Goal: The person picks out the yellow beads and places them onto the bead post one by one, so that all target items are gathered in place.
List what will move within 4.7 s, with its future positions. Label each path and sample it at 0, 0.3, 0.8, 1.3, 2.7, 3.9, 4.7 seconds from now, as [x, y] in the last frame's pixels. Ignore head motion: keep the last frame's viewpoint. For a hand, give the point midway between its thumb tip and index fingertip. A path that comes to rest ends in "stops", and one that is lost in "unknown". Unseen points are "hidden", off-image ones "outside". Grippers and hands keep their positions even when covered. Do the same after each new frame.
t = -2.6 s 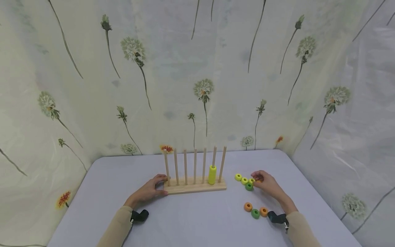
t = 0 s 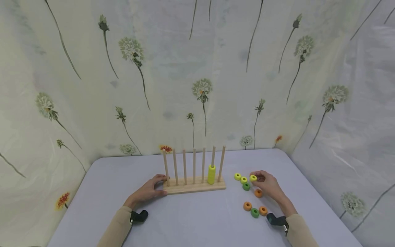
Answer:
yellow bead: [253, 178] [254, 178] [251, 178] [243, 178] [229, 175] [219, 157] [217, 145]
right hand: [258, 176] [258, 177] [256, 176] [248, 176] [234, 174] [225, 157] [222, 146]

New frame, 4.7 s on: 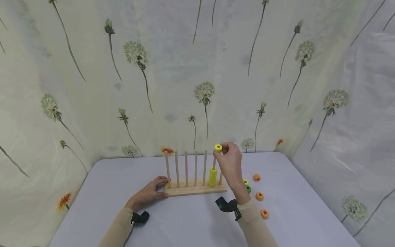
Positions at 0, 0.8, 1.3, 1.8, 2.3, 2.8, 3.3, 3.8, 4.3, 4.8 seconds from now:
yellow bead: [218, 148] [217, 146] [213, 158] [214, 166] stops
right hand: [224, 148] [223, 146] [222, 147] [223, 147] [224, 150] [225, 160] [233, 170] [247, 173] [255, 169] [254, 172]

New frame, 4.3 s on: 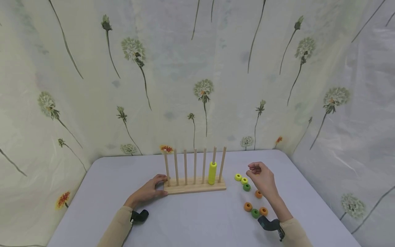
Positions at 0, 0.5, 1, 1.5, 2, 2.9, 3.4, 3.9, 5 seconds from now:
yellow bead: [244, 180] [244, 180] [244, 180] [245, 180] [244, 179] [247, 178] [248, 175] [244, 172] [227, 177]
right hand: [255, 167] [253, 170] [252, 175] [251, 178] [250, 179] [252, 177] [253, 174] [248, 171] [233, 175]

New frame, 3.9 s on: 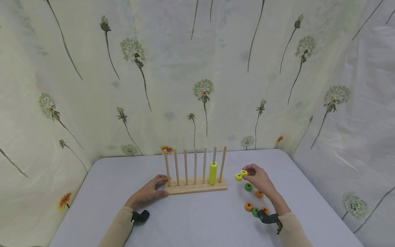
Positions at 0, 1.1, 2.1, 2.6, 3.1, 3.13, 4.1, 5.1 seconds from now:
yellow bead: [244, 172] [227, 176] [224, 169] [223, 164] [221, 154] [221, 153] [217, 145] [216, 144]
right hand: [249, 171] [233, 175] [231, 169] [229, 163] [227, 153] [227, 152] [224, 144] [222, 144]

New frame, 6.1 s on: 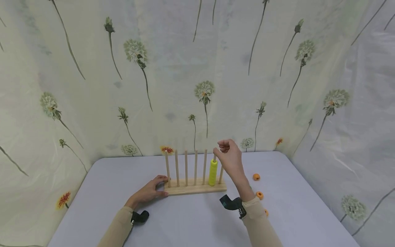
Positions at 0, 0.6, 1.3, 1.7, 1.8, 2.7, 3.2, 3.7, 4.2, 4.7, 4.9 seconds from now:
right hand: [223, 146] [227, 161] [239, 168] [245, 167] [246, 166] [249, 169] [246, 171] [245, 175] stops

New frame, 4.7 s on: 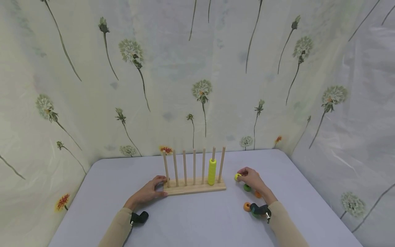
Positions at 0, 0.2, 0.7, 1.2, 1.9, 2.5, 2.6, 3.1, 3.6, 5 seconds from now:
yellow bead: [238, 177] [238, 176] [240, 175] [241, 176] [237, 183] [232, 183] [230, 183] [226, 178] [222, 173] [217, 147]
right hand: [244, 174] [245, 174] [246, 173] [246, 174] [243, 180] [237, 181] [236, 181] [232, 176] [228, 172] [224, 145]

